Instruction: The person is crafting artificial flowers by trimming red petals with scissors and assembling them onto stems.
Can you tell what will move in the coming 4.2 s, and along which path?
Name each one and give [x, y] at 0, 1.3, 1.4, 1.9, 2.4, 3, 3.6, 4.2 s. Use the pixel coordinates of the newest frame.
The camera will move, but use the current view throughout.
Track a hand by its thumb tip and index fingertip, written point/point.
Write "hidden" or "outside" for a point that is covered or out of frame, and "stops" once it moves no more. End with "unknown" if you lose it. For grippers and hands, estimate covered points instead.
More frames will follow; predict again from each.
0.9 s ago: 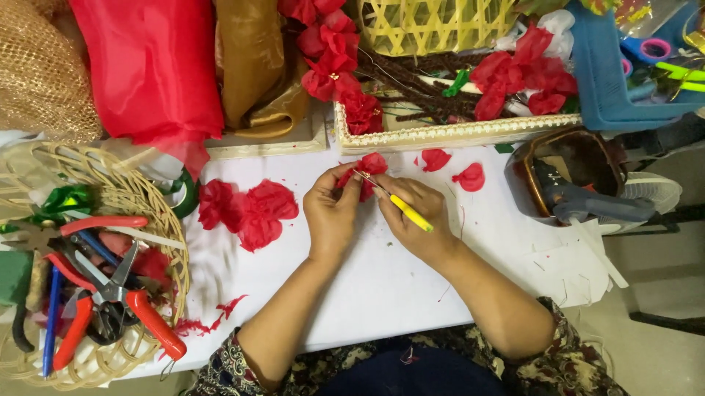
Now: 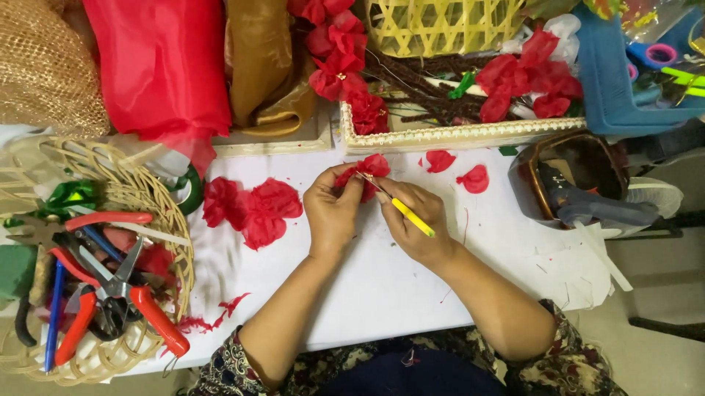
yellow-handled scissors: [401, 206] [404, 201] [401, 201] [398, 207] [428, 196] [422, 198] stops
left hand: [359, 177]/[361, 166] [361, 176]/[361, 166] [361, 177]/[361, 165] [364, 181]/[366, 163] [361, 169]/[361, 161] [362, 165]/[364, 162] [363, 166]/[365, 160] [359, 161]/[366, 163]
right hand: [379, 194]/[373, 183] [385, 188]/[379, 176] [382, 191]/[378, 177] [380, 195]/[376, 182] [405, 183]/[392, 178] [400, 186]/[388, 180] [404, 184]/[392, 178] [401, 187]/[388, 183]

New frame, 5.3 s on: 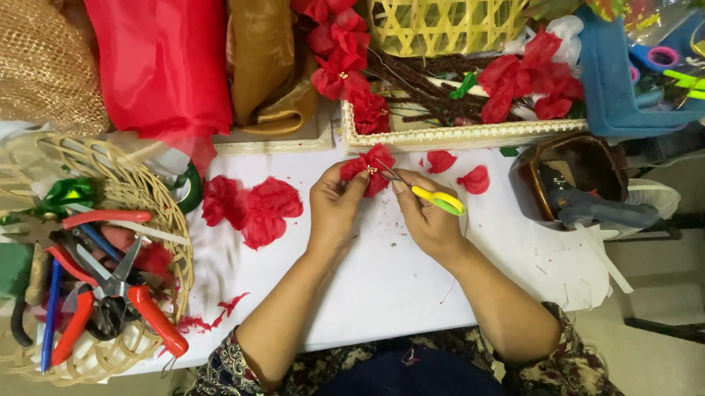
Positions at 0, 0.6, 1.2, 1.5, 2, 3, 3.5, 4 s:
yellow-handled scissors: [422, 194] [419, 192] [418, 193] [410, 199] [397, 206] [412, 193] [400, 207] [405, 200]
right hand: [400, 181]/[385, 176] [397, 179]/[385, 173] [397, 182]/[383, 175] [390, 185]/[382, 175] [382, 186]/[376, 182] [388, 185]/[377, 180] [381, 191]/[381, 184] [386, 187]/[377, 178]

